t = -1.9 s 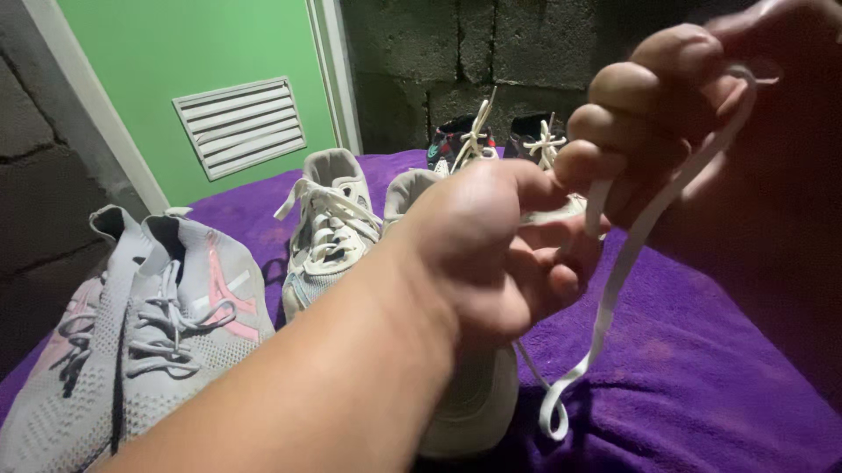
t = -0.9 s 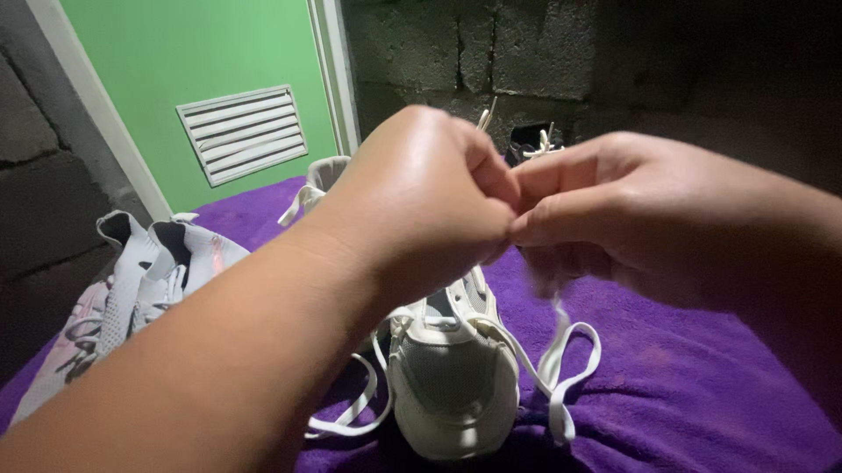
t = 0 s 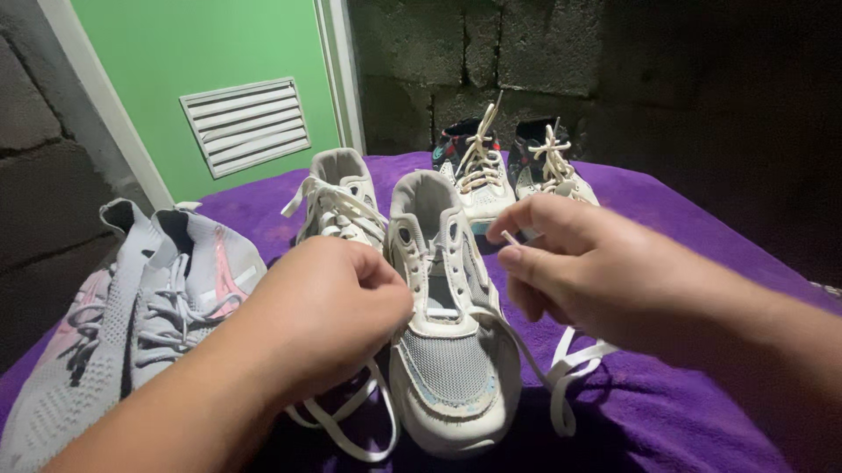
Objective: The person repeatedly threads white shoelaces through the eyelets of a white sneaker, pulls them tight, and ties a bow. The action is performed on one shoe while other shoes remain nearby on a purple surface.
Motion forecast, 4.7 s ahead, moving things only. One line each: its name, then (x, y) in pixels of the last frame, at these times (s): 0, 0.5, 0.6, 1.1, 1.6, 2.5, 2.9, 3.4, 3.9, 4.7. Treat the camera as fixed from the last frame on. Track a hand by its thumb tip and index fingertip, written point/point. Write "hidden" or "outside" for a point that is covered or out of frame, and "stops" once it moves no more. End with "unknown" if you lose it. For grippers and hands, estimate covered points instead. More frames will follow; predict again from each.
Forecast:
white sneaker with grey mesh toe: (445, 322) (462, 328) (469, 322) (450, 327) (442, 323) (462, 318) (462, 318) (464, 318) (464, 320) (464, 328)
flat white shoelace: (533, 357) (515, 335) (480, 312) (452, 319) (435, 311) (411, 319) (416, 301) (426, 304) (452, 305) (433, 291)
left hand: (392, 307)/(388, 324) (444, 303)/(417, 307) (452, 293)/(429, 305) (427, 307)/(424, 320) (419, 294)/(415, 311) (389, 219)/(385, 223) (267, 240)/(248, 237) (395, 296)/(401, 276) (414, 308)/(379, 319) (445, 222)/(476, 218)
right hand: (499, 258)/(494, 261) (482, 279)/(465, 271) (474, 269)/(467, 265) (457, 300)/(459, 307) (445, 301)/(438, 292) (495, 277)/(491, 278) (490, 288)/(489, 272) (499, 274)/(493, 275) (497, 283)/(493, 281) (477, 237)/(459, 213)

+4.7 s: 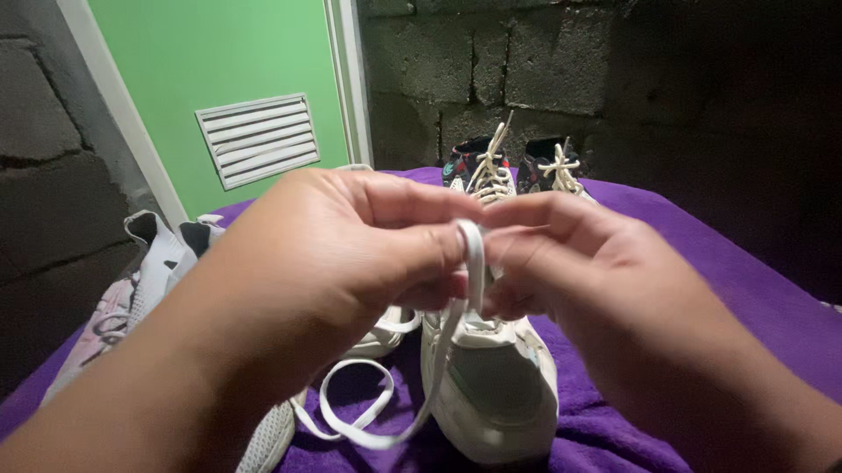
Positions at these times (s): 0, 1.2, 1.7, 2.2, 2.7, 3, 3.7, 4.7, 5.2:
white sneaker with grey mesh toe: (484, 335) (484, 335) (484, 335) (484, 335) (484, 335) (485, 343) (494, 351) (493, 339) (485, 333)
flat white shoelace: (458, 305) (575, 407) (575, 366) (512, 313) (477, 319) (482, 315) (514, 321) (520, 295) (498, 310)
left hand: (473, 239)/(501, 235) (518, 259)/(512, 283) (497, 258)/(477, 300) (500, 267)/(503, 285) (488, 277)/(487, 299) (487, 284)/(472, 300) (501, 315)/(493, 319) (491, 306)/(486, 316) (485, 286)/(481, 283)
right hand: (500, 253)/(481, 230) (538, 266)/(525, 289) (526, 260)/(501, 257) (544, 267)/(520, 253) (522, 273)/(505, 257) (498, 303)/(517, 311) (531, 300)/(517, 312) (594, 242)/(567, 256) (529, 288)/(523, 302)

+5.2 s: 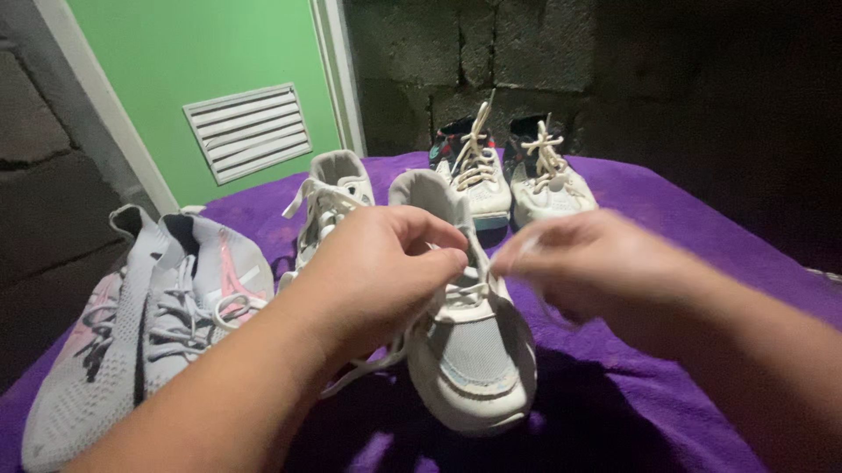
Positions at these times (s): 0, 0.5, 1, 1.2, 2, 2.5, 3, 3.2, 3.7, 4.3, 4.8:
white sneaker with grey mesh toe: (463, 305) (463, 305) (463, 305) (463, 305) (461, 309) (459, 309) (463, 311) (462, 309) (462, 309) (491, 303) (487, 308)
flat white shoelace: (474, 282) (467, 282) (451, 279) (464, 277) (464, 294) (454, 293) (459, 299) (453, 292) (460, 294) (498, 286) (493, 286)
left hand: (459, 259)/(457, 258) (456, 243)/(459, 219) (383, 272)/(401, 265) (386, 267)/(404, 261) (424, 285)/(437, 275) (434, 291)/(440, 289) (440, 278)/(427, 290) (410, 262)/(393, 280) (434, 289)/(425, 294) (466, 259)/(461, 255) (453, 261)/(467, 233)
right hand: (504, 260)/(499, 275) (505, 272)/(507, 283) (499, 272)/(500, 265) (550, 285)/(557, 290) (502, 286)/(496, 255) (473, 302)/(473, 311) (475, 291)/(486, 311) (494, 290)/(499, 296) (482, 291)/(471, 256) (533, 279)/(533, 265) (509, 279)/(511, 289)

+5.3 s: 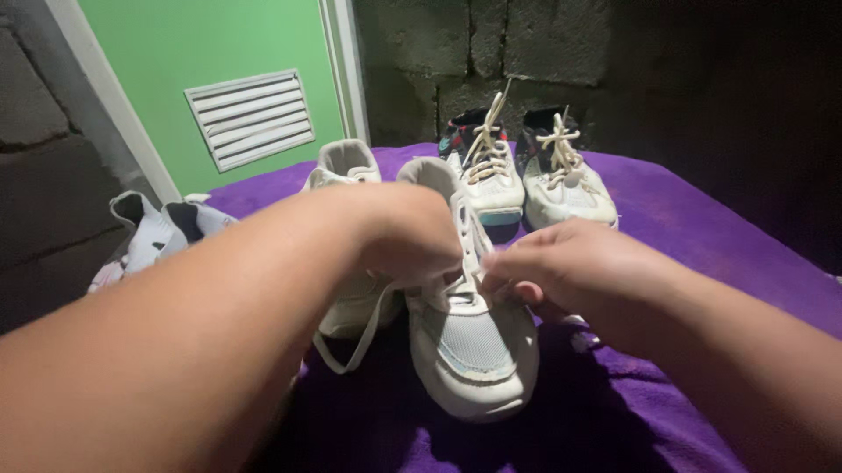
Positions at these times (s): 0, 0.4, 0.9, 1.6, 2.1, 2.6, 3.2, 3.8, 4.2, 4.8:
flat white shoelace: (464, 281) (481, 273) (492, 264) (567, 263) (541, 239) (487, 258) (492, 254) (467, 242) (462, 284) (464, 276)
left hand: (435, 265)/(434, 270) (456, 278)/(449, 282) (456, 276)/(451, 269) (579, 236)/(574, 244) (556, 257)/(524, 241) (464, 209)/(446, 259) (430, 228)/(418, 253) (423, 245)/(426, 253) (458, 240)/(454, 239) (418, 219)/(431, 215)
right hand: (487, 255)/(488, 290) (515, 273)/(523, 270) (553, 267)/(561, 280) (568, 157)/(522, 176) (559, 202)/(558, 217) (598, 236)/(591, 217) (600, 272)/(597, 259) (510, 255)/(502, 259) (471, 249)/(467, 245) (477, 233)/(470, 241)

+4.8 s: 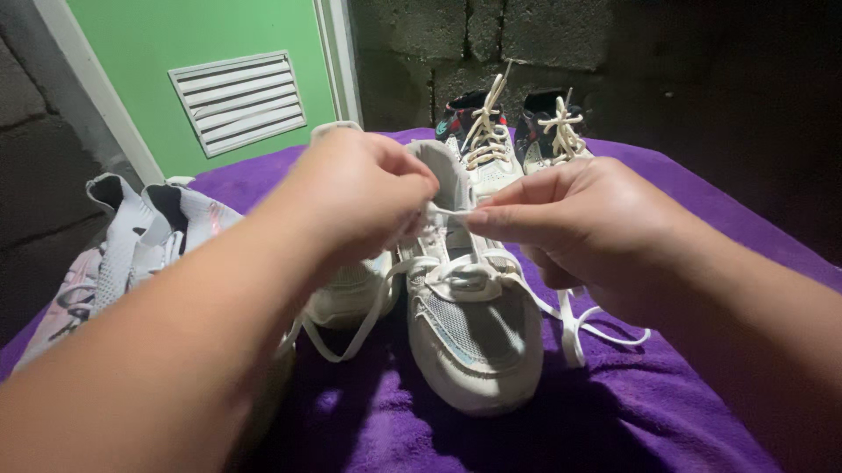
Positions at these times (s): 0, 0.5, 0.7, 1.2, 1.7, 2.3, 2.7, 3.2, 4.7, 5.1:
flat white shoelace: (467, 265) (467, 256) (449, 256) (443, 255) (439, 255) (415, 247) (408, 241) (411, 236) (435, 226) (478, 163)
left hand: (421, 205)/(434, 201) (417, 226)/(422, 223) (412, 233)/(420, 223) (424, 236)/(405, 192) (429, 245)/(423, 240) (321, 104)/(366, 145) (271, 133)/(318, 212) (336, 167)/(354, 198) (428, 219)/(479, 179) (442, 211)/(472, 169)
right hand: (482, 221)/(474, 229) (480, 219)/(483, 231) (458, 231)/(459, 244) (446, 231)/(444, 246) (445, 243)/(441, 247) (494, 254)/(454, 239) (547, 260)/(495, 220) (539, 256)/(494, 221) (483, 186)/(457, 217) (525, 148)/(503, 135)

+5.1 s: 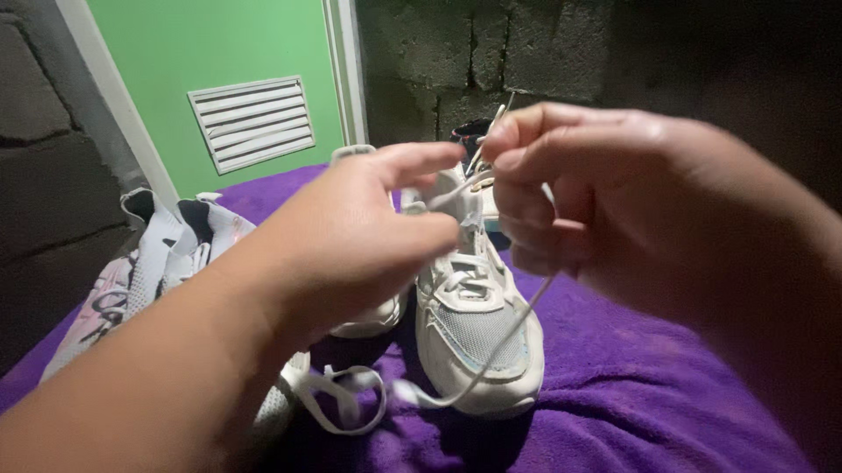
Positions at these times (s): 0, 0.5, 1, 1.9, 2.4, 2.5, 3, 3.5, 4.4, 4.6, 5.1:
flat white shoelace: (480, 191) (457, 211) (460, 218) (465, 262) (456, 269) (462, 271) (487, 278) (488, 280) (466, 257) (471, 255) (465, 265)
left hand: (447, 234)/(475, 195) (351, 175)/(348, 222) (409, 218)/(409, 237) (473, 234)/(473, 243) (458, 223)/(447, 244) (451, 233)/(443, 251) (466, 264)/(463, 268) (479, 262)/(472, 266) (428, 218)/(443, 211) (430, 224)/(443, 215) (426, 236)/(436, 228)
right hand: (523, 178)/(503, 166) (618, 159)/(596, 165) (540, 218)/(521, 208) (499, 229)/(479, 219) (484, 220)/(496, 235) (485, 245)/(510, 264) (503, 249)/(496, 259) (501, 263)/(489, 266) (518, 247)/(546, 263) (545, 222)/(532, 236) (506, 269)/(515, 282)

